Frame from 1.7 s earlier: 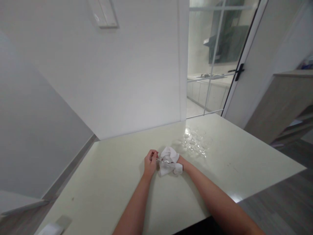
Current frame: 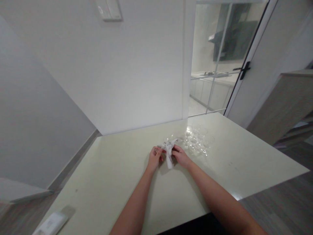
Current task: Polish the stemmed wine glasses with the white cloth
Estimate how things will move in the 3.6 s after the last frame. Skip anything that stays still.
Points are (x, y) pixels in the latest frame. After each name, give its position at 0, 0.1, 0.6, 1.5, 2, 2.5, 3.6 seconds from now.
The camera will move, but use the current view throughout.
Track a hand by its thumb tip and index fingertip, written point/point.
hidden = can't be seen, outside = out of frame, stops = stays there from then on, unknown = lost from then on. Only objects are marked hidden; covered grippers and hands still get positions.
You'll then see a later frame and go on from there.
clear stemmed wine glass: (165, 145) (168, 145) (170, 146) (162, 153) stops
white cloth: (169, 153) (170, 152) (172, 151) (169, 160) (169, 160) (169, 159) (171, 157)
left hand: (162, 149)/(161, 151) (168, 153)/(164, 153) (169, 158)/(167, 156) (163, 152)/(160, 146) (161, 151)/(159, 144) (160, 151)/(161, 144) (154, 148)/(152, 141)
right hand: (170, 153)/(169, 150) (170, 152)/(169, 148) (173, 148)/(173, 145) (169, 160)/(165, 156) (169, 159)/(165, 157) (168, 157)/(166, 156) (170, 148)/(166, 150)

